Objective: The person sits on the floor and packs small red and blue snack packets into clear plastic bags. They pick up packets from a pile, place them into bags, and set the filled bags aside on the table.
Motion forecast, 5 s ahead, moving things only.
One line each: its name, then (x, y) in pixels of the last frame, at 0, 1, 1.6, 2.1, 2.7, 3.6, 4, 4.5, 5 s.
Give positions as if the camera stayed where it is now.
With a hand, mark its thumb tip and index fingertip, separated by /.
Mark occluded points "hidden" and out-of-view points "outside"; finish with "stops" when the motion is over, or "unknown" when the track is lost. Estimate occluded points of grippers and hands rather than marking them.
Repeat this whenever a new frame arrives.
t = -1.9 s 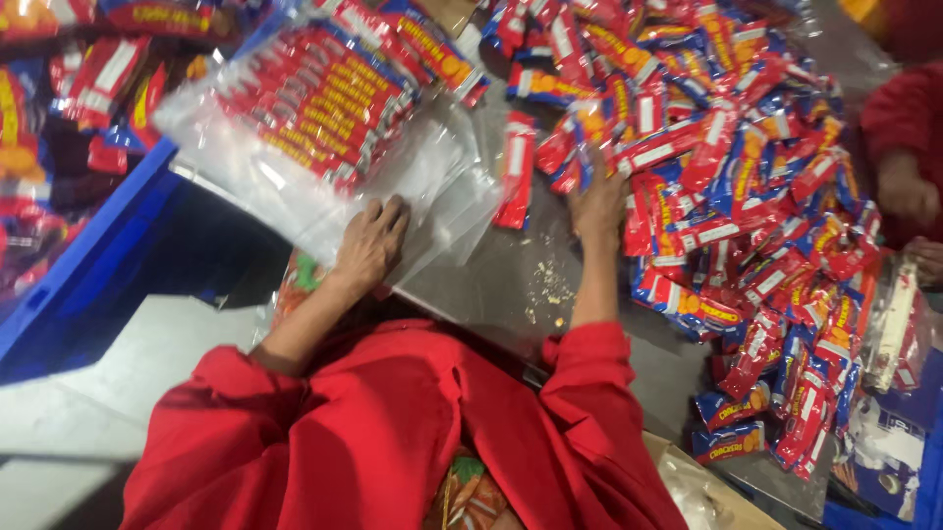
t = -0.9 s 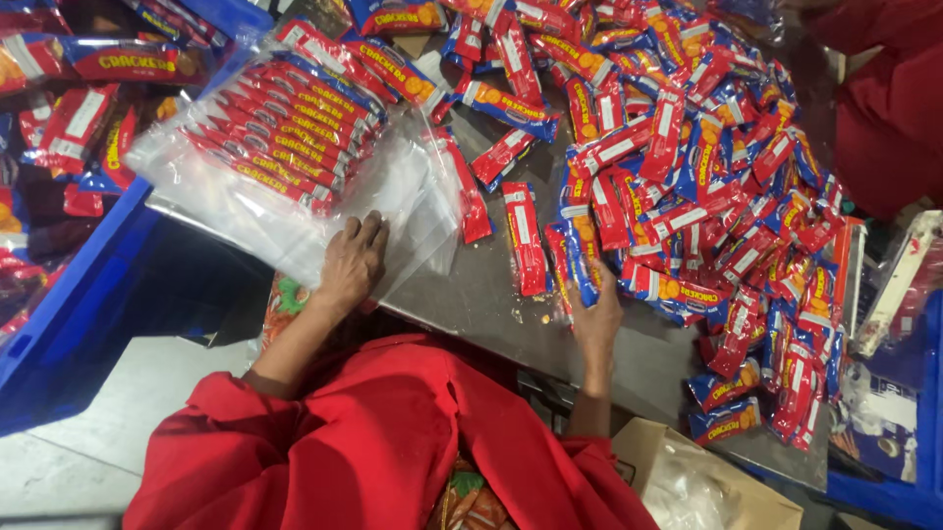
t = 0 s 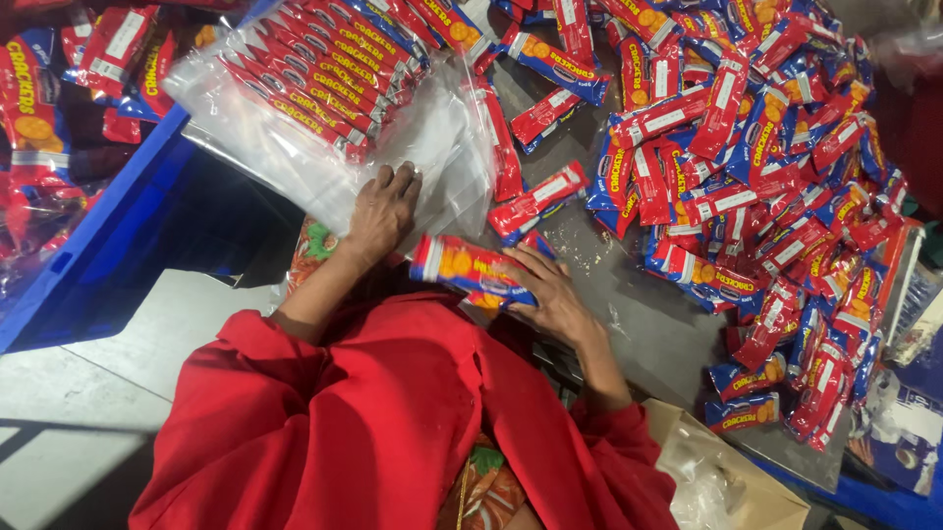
bunch of red and blue cracker packets: (471, 271) (614, 254) (626, 262) (604, 235) (541, 218) (539, 222) (587, 212) (533, 210) (619, 198)
clear plastic bag: (439, 155) (412, 183) (412, 183) (412, 183) (412, 183) (412, 183) (412, 183) (412, 183) (423, 159)
red and blue cracker packet: (538, 202) (526, 208) (463, 139) (352, 126) (431, 165) (471, 176) (502, 268) (492, 233) hidden
left hand: (406, 203)/(417, 176) (483, 236)/(497, 204) (416, 157)/(436, 163) (341, 155)/(365, 141) (453, 199)/(474, 183) (490, 233)/(475, 190) (487, 252)/(493, 230) (476, 227)/(488, 185) (433, 231)/(442, 199)
right hand: (517, 309)/(502, 264) (612, 293)/(601, 265) (619, 295)/(617, 266) (602, 287)/(592, 246) (559, 253)/(539, 220) (555, 249)/(537, 221) (556, 246)/(603, 208) (512, 256)/(558, 200) (589, 224)/(654, 185)

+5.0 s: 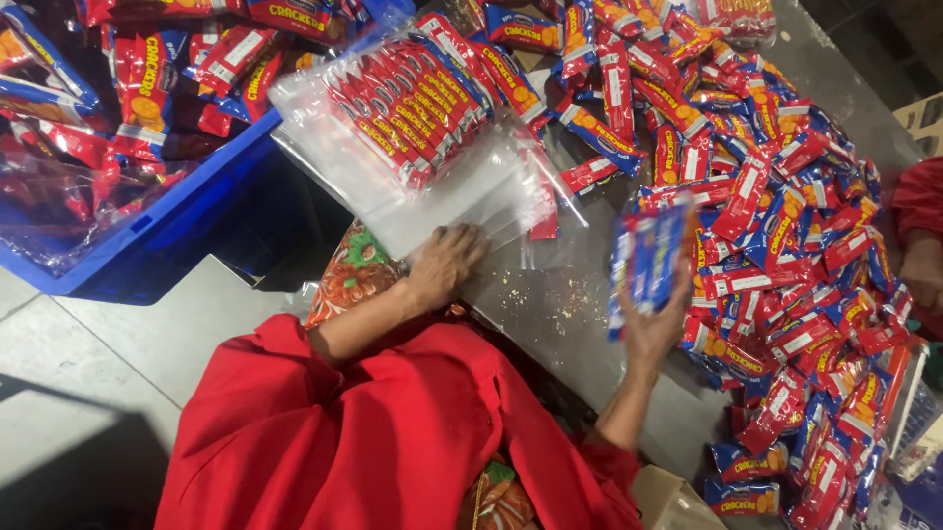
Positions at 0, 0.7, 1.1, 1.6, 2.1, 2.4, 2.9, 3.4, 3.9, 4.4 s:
bunch of red and blue cracker packets: (651, 265) (709, 250) (631, 218) (677, 240) (645, 223) (651, 219) (603, 250) (572, 267) (653, 302) (622, 336)
clear plastic bag: (501, 199) (522, 210) (486, 202) (491, 190) (502, 178) (484, 179) (484, 241) (470, 231) (485, 229) (512, 213)
left hand: (470, 268)/(483, 240) (465, 253)/(473, 245) (467, 250)/(473, 240) (535, 238)/(557, 208) (530, 207)/(524, 204) (560, 185)/(554, 170) (529, 310)/(529, 299) (482, 282)/(491, 259) (556, 332)/(566, 294) (489, 298)/(501, 252)
right hand: (619, 285)/(685, 258) (659, 274)/(736, 255) (610, 248)/(652, 211) (639, 267)/(702, 250) (594, 258)/(656, 232) (592, 260)/(661, 233) (596, 287)/(617, 248) (569, 290)/(583, 260) (659, 328)/(648, 292) (621, 381)/(621, 356)

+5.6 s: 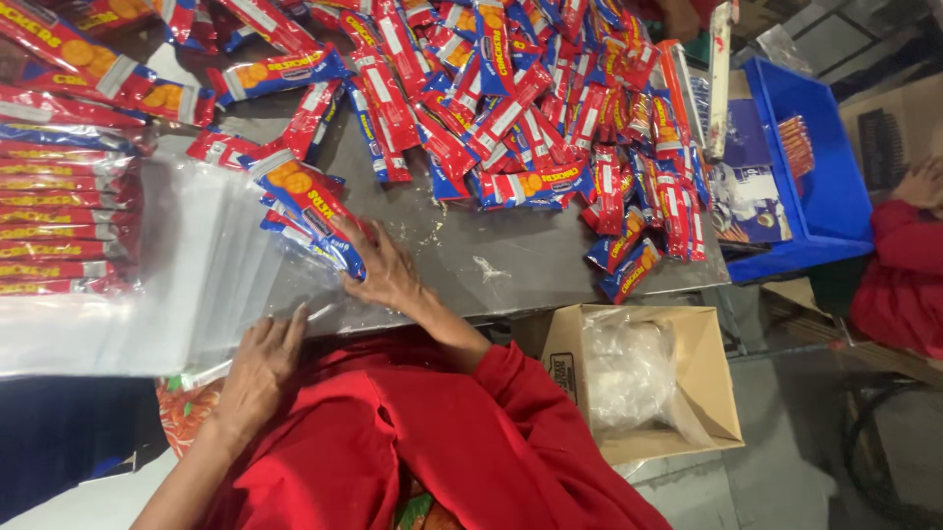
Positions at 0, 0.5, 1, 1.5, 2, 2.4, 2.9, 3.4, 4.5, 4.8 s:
bunch of red and blue cracker packets: (309, 213) (407, 206) (380, 250) (314, 272) (309, 267) (330, 260) (379, 291) (277, 228) (305, 249) (305, 249)
clear plastic bag: (243, 265) (256, 263) (221, 294) (213, 291) (221, 280) (241, 268) (274, 259) (271, 240) (263, 252) (273, 250)
red and blue cracker packet: (236, 153) (236, 153) (236, 153) (236, 153) (236, 153) (236, 153) (236, 153) (236, 153) (262, 155) (342, 217)
red and blue cracker packet: (309, 121) (309, 121) (309, 121) (309, 121) (309, 121) (309, 121) (309, 121) (309, 121) (312, 105) (348, 158)
left hand: (294, 357)/(304, 317) (306, 316)/(301, 308) (317, 298)/(318, 272) (314, 341)/(332, 324) (287, 345)/(278, 339) (247, 335)/(240, 321) (288, 339)/(268, 267) (315, 375)/(324, 303) (284, 368)/(265, 306) (282, 351)/(268, 293)
right hand: (346, 275)/(341, 217) (403, 248)/(424, 188) (404, 300)/(400, 238) (344, 292)/(330, 271) (315, 307)/(323, 242) (333, 295)/(353, 228) (406, 324)/(402, 282) (309, 280)/(311, 257) (312, 186)/(312, 141) (381, 246)/(384, 200)

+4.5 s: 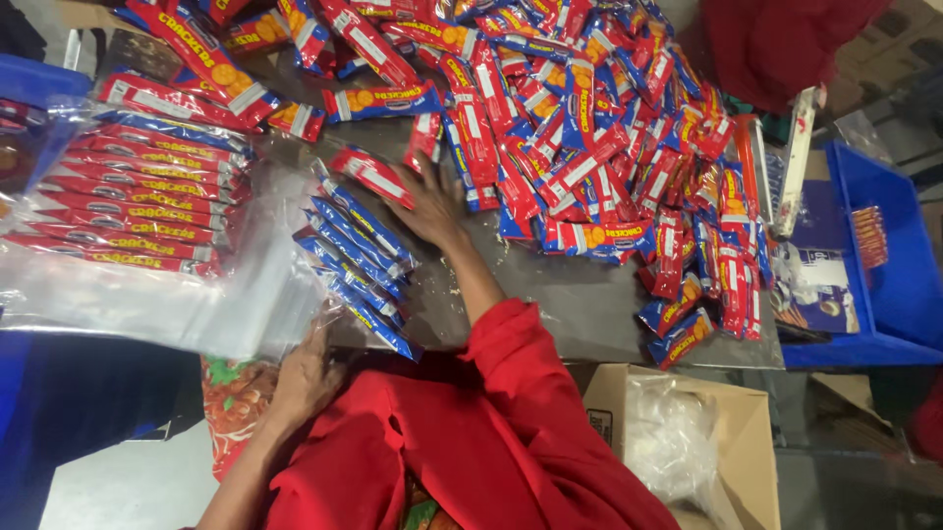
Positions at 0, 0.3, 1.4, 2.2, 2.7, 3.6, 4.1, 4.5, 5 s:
clear plastic bag: (339, 258) (348, 257) (355, 255) (366, 256) (367, 272) (365, 277) (376, 271) stops
red and blue cracker packet: (374, 177) (431, 240) (440, 200) (451, 361) (472, 343) (501, 320) (501, 320) (497, 306) (521, 292)
red and blue cracker packet: (424, 140) (448, 189) (458, 194) (473, 349) (559, 306) (559, 306) (559, 306) (540, 301) (542, 289)
left hand: (338, 368)/(332, 307) (339, 351)/(336, 296) (344, 334)/(345, 287) (364, 347)/(363, 293) (358, 350)/(362, 308) (351, 362)/(357, 315) (371, 346)/(377, 307) stops
right hand: (388, 204)/(396, 164) (441, 268)/(451, 226) (445, 236)/(460, 199) (463, 398)/(467, 360) (674, 289)/(709, 270) outside (550, 316)/(552, 290) (490, 341)/(513, 302) (515, 323)/(533, 290)

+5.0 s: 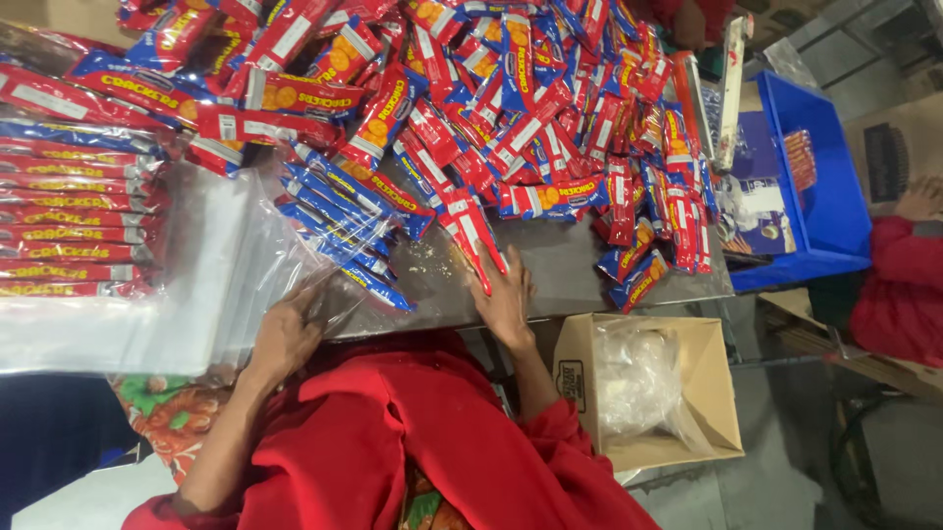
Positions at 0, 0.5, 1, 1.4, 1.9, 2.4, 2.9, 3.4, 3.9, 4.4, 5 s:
clear plastic bag: (324, 238) (322, 208) (293, 208) (298, 219) (305, 211) (312, 204) (283, 200) (262, 196) (247, 178) (261, 191) (293, 181)
red and blue cracker packet: (470, 243) (363, 286) (303, 278) (303, 278) (303, 278) (303, 278) hidden hidden hidden hidden hidden
red and blue cracker packet: (486, 236) (354, 275) (317, 275) (317, 275) (317, 275) (317, 275) hidden hidden hidden hidden hidden
red and blue cracker packet: (386, 193) (386, 193) (386, 193) (386, 193) (384, 206) (448, 237) (338, 286) (256, 280) hidden hidden hidden
red and blue cracker packet: (424, 169) (424, 169) (424, 169) (395, 152) (405, 165) (461, 228) (350, 273) (276, 268) hidden hidden hidden
red and blue cracker packet: hidden hidden (399, 132) (399, 132) (399, 132) (399, 132) (399, 132) (399, 132) (399, 132) (426, 208) (467, 221)
red and blue cracker packet: (380, 118) (380, 118) (380, 118) (380, 118) (380, 118) (380, 118) (380, 118) (380, 118) (380, 118) (384, 197) (272, 380)
left hand: (319, 317)/(325, 271) (344, 302)/(309, 247) (309, 312)/(286, 271) (301, 310)/(283, 272) (306, 307)/(289, 270) (331, 296)/(319, 266) (314, 300)/(294, 248) (293, 301)/(283, 249) (278, 294)/(275, 242) (258, 297)/(239, 247) (307, 294)/(298, 262)
right hand: (471, 276)/(484, 241) (401, 311)/(374, 294) (370, 204)/(364, 190) (401, 173)/(407, 145) (416, 208)/(419, 175) (466, 264)/(475, 224) (370, 279)/(370, 258) (326, 282)/(329, 262) (313, 240)/(311, 227) (431, 202)/(446, 170) (479, 241)/(500, 213)

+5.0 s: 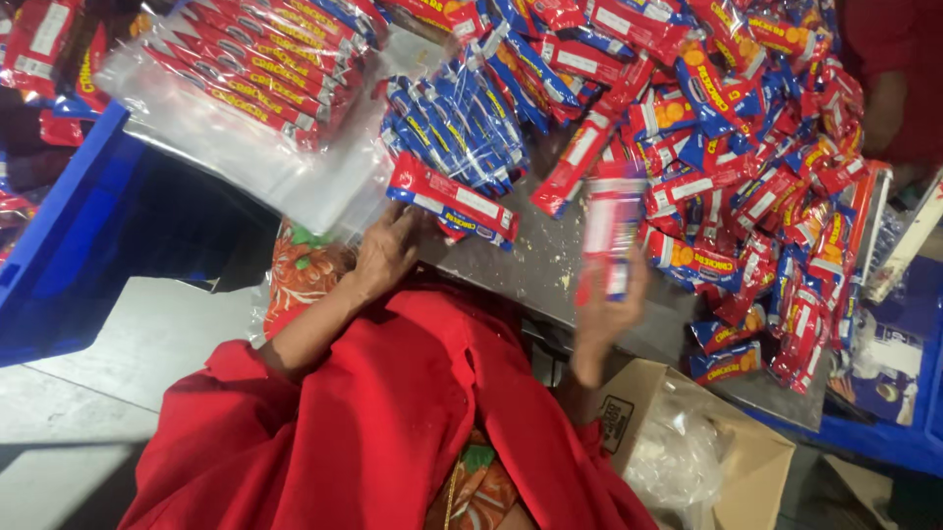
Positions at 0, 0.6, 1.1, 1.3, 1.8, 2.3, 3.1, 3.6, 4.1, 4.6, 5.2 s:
bunch of red and blue cracker packets: (460, 130) (460, 130) (460, 130) (460, 130) (460, 130) (360, 173) (364, 171) (353, 175) (469, 152) hidden hidden
clear plastic bag: (449, 140) (435, 127) (438, 137) (431, 134) (416, 149) (389, 169) (392, 164) (388, 169) (486, 151) (744, 80) hidden
red and blue cracker packet: (610, 238) (443, 250) (452, 246) (424, 254) hidden hidden hidden hidden hidden hidden hidden
left hand: (412, 241)/(420, 210) (414, 235)/(422, 205) (430, 238)/(448, 205) (414, 249)/(432, 204) (397, 264)/(426, 222) (339, 271)/(375, 253) (361, 271)/(376, 239) (385, 295)/(399, 264) (445, 270)/(455, 252) (357, 221)/(349, 193) outside
right hand: (590, 264)/(622, 247) (441, 249)/(439, 226) (446, 252)/(456, 224) (429, 273)/(438, 229) (527, 197)/(530, 187) (431, 217)/(435, 187) (415, 224)/(426, 180) (384, 234)/(387, 198) (526, 167)/(551, 124) (712, 84)/(785, 43) (370, 34)/outside

